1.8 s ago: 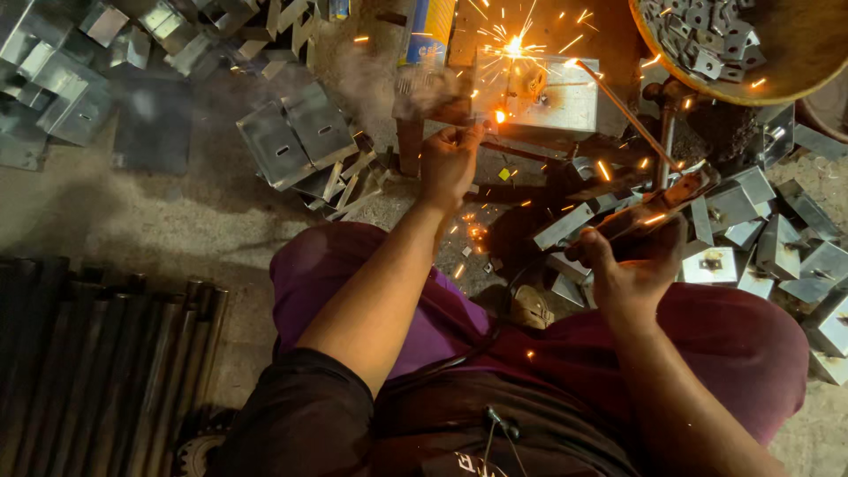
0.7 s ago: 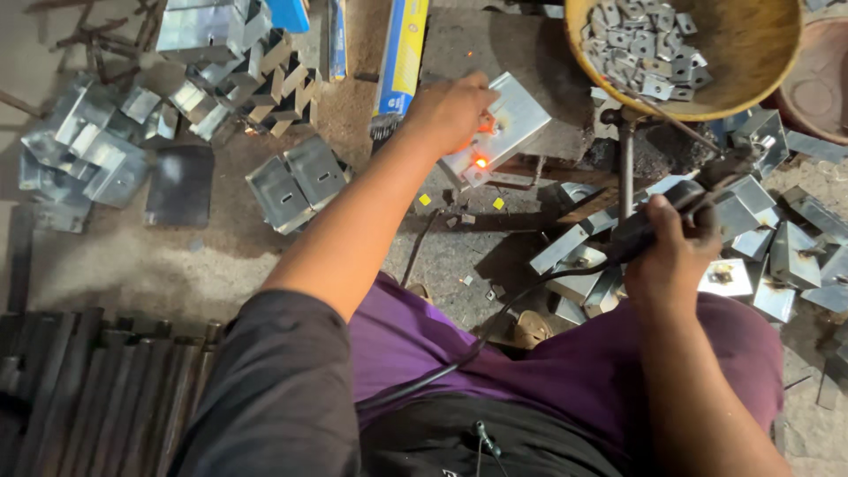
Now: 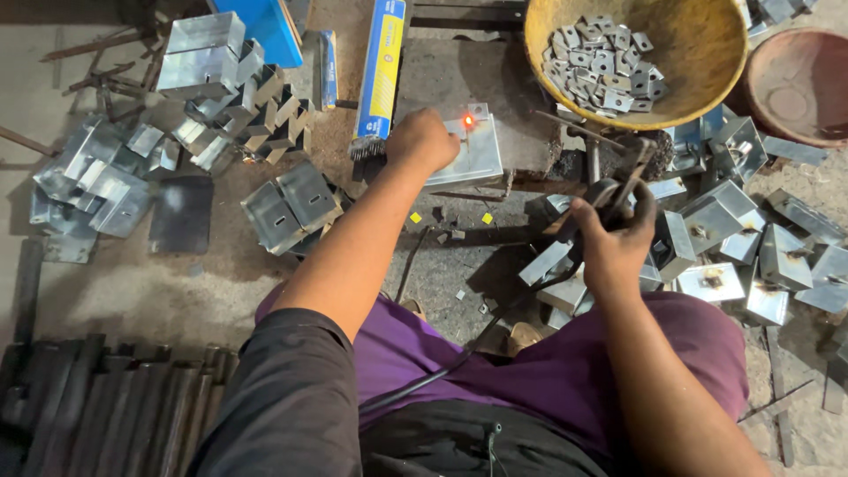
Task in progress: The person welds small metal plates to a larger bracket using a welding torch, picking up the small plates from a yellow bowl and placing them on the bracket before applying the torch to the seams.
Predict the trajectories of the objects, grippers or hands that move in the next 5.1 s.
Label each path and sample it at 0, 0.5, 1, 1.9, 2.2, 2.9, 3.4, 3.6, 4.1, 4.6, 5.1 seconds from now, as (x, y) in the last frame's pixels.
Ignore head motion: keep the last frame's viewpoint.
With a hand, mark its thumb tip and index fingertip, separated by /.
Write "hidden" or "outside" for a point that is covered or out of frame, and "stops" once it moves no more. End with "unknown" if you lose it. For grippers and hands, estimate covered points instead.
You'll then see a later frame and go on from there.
welding electrode holder: (607, 205) (586, 194) (576, 175) (574, 178) (573, 176) (573, 175) (573, 206) (545, 218) (505, 232) stops
small metal plate with hole: hidden hidden hidden (441, 223) (444, 224) (447, 203) (413, 176) (414, 177) (412, 177) (417, 177) (421, 177)
left hand: (452, 140)/(435, 130) (447, 128)/(434, 120) (444, 126)/(434, 129) (443, 222)/(443, 216) (446, 224)/(445, 223) (441, 211)/(440, 215) (410, 189)/(417, 190) (416, 189)/(419, 199) (418, 186)/(421, 198) (422, 187)/(424, 199) (424, 190)/(422, 201)
right hand: (580, 206)/(622, 182) (563, 187)/(590, 166) (558, 179)/(587, 153) (556, 180)/(580, 158) (555, 178)/(579, 158) (550, 180)/(577, 156) (543, 205)/(586, 172) (512, 232)/(551, 188) (482, 257)/(512, 210) (475, 254)/(505, 207) (475, 252)/(506, 208)

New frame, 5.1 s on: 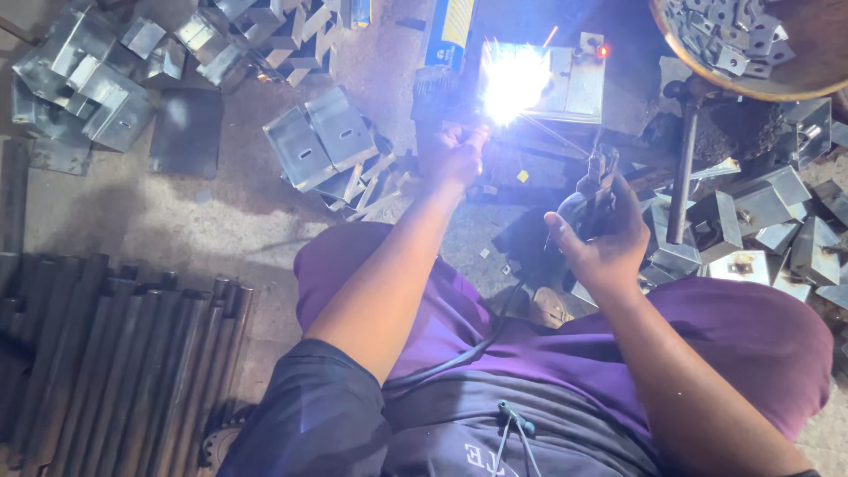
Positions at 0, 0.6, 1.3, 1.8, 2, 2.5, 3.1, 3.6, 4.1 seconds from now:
welding electrode holder: (590, 201) (591, 196) (587, 198) (590, 197) (591, 199) (629, 185) (553, 231) (499, 210) (486, 195)
left hand: (484, 132)/(478, 143) (479, 130)/(477, 137) (482, 128)/(469, 113) (487, 126)/(485, 133) (486, 131)/(480, 137) (489, 115)/(488, 125) (543, 172)/(541, 178) (553, 243)/(563, 230) (564, 235)/(572, 224)
right hand: (552, 217)/(598, 172) (551, 211)/(586, 176) (547, 219)/(591, 169) (549, 216)/(589, 162) (553, 216)/(588, 164) (600, 198)/(640, 165) (548, 255)/(566, 216) (503, 224)/(508, 189) (497, 213)/(493, 180)

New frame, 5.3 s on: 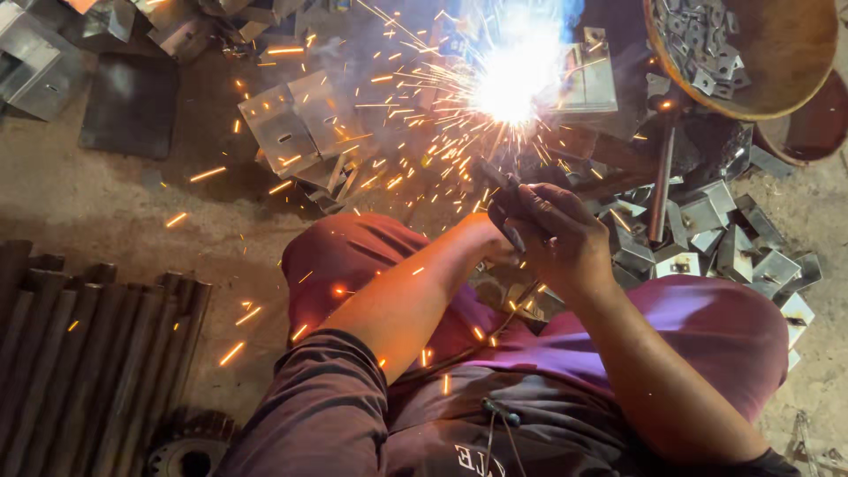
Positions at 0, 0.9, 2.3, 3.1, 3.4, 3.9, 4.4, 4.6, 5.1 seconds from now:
welding electrode holder: (510, 205) (532, 194) (667, 400) hidden hidden hidden hidden hidden hidden
metal box bracket with welded tabs: (556, 81) (556, 81) (554, 78) outside outside hidden hidden hidden hidden
metal box bracket with center pin: (660, 250) (660, 250) (660, 250) (660, 250) (660, 250) (660, 250) (666, 252) (646, 252) (637, 258)
left hand: (544, 252)/(543, 244) (376, 269)/(383, 276) (526, 61)/(527, 88) outside outside (546, 116)/(532, 111) (587, 157)/(576, 142) (584, 148)/(573, 133) (585, 143)/(573, 128)
right hand: (513, 219)/(523, 188) (532, 214)/(536, 184) (678, 383)/(664, 384) (700, 410)/(690, 408) (719, 418)/(710, 414) (836, 356)/(832, 347) (662, 247)/(668, 246) (643, 262)/(657, 267) (636, 272)/(659, 269)

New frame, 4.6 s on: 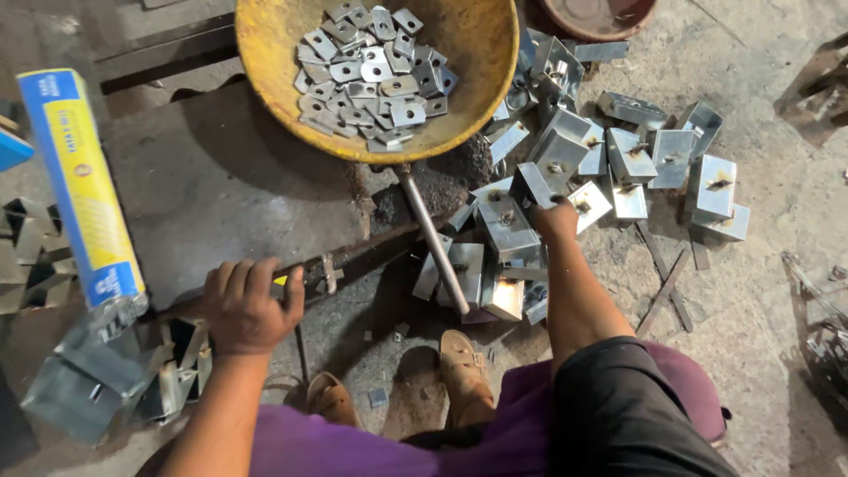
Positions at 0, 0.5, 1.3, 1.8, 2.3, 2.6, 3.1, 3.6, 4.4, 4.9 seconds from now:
metal box bracket with center pin: (535, 187) (537, 192) (534, 149) (235, 237) (233, 219) (239, 236) (252, 251) (248, 250) (213, 225) (213, 225)
small metal plate with hole: hidden hidden hidden hidden hidden hidden hidden hidden (270, 305) (330, 322)
left hand: (298, 268)/(276, 265) (295, 262)/(276, 255) (240, 264)/(231, 267) (135, 265)/(171, 264) (180, 277)/(184, 283) (197, 293)/(192, 307) (168, 290)/(165, 294) (171, 290)/(168, 295) (238, 292)/(284, 277) (346, 341)/(345, 315)
right hand: (533, 206)/(552, 197) (539, 213)/(559, 193) (590, 162)/(606, 139) (289, 248)/(261, 202) (307, 237)/(316, 207) (307, 245)/(317, 219) (393, 91)/(406, 63) (403, 75)/(417, 55) (295, 309)/(287, 287) (382, 274)/(400, 248)

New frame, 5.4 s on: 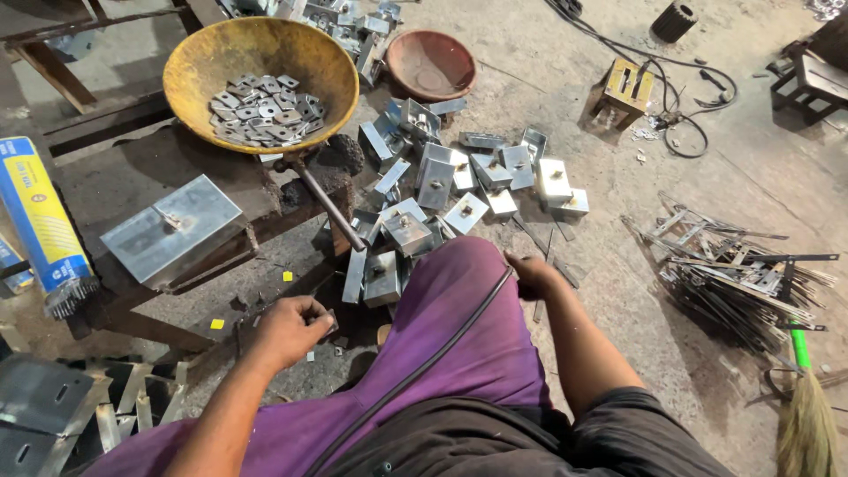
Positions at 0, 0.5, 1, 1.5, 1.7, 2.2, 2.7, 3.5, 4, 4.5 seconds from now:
welding electrode holder: (523, 276) (533, 189) (374, 185) (271, 266) (264, 281) (253, 288) (248, 287) (245, 286) (248, 286) (252, 288)
small metal plate with hole: (326, 322) (270, 323) (117, 341) (67, 350) (65, 349) (81, 340) (76, 341) (76, 341) hidden hidden
left hand: (332, 319)/(322, 318) (288, 304)/(278, 306) (185, 302)/(193, 296) (176, 303)/(193, 306) (175, 302)/(192, 308) (178, 301)/(193, 304) (179, 301)/(195, 301) (180, 302)/(190, 298) (173, 304)/(178, 299) (178, 307)/(188, 301)
right hand: (505, 251)/(510, 273) (509, 190)/(507, 194) (389, 193)/(381, 188) (264, 315)/(271, 256) (259, 323)/(258, 269) (250, 330)/(254, 265) (249, 330)/(252, 268) (241, 328)/(242, 276) (247, 328)/(249, 273) (248, 328)/(248, 276)

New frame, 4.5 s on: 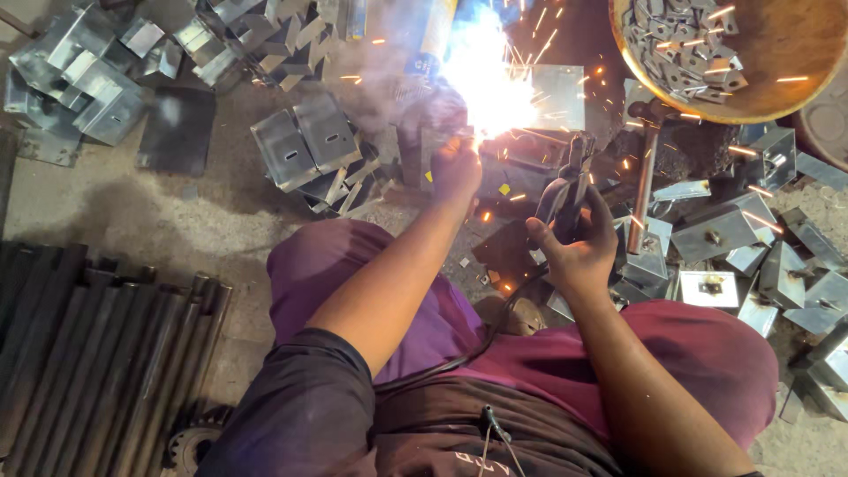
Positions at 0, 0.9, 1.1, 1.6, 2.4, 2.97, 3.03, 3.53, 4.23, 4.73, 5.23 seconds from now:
welding electrode holder: (567, 196) (602, 178) (578, 190) (493, 223) (482, 201) (485, 205) (484, 203) (487, 202) (795, 169) (819, 190) (805, 193)
metal box bracket with center pin: (529, 98) (529, 98) (529, 98) (529, 98) (529, 98) (529, 98) (529, 98) (529, 98) (529, 98) (564, 105) (568, 110)
small metal plate with hole: hidden (484, 128) (501, 133) (501, 133) (501, 133) (501, 133) (501, 133) (501, 133) (501, 133) (567, 103) (629, 75)
left hand: (471, 141)/(479, 143) (482, 134)/(479, 163) (528, 193)/(505, 209) (555, 273)/(532, 264) (554, 282)/(543, 269) (550, 283)/(545, 269) (549, 283)/(544, 269) (542, 285)/(543, 269) (562, 233)/(546, 220) (559, 85)/(550, 76) (567, 90)/(570, 89)
right hand: (532, 222)/(572, 183) (579, 205)/(612, 167) (565, 221)/(600, 178) (509, 241)/(509, 214) (504, 229)/(499, 204) (502, 227)/(496, 205) (502, 227)/(497, 203) (504, 226)/(499, 201) (815, 181)/(788, 156) outside/(824, 172) (837, 193)/(786, 188)

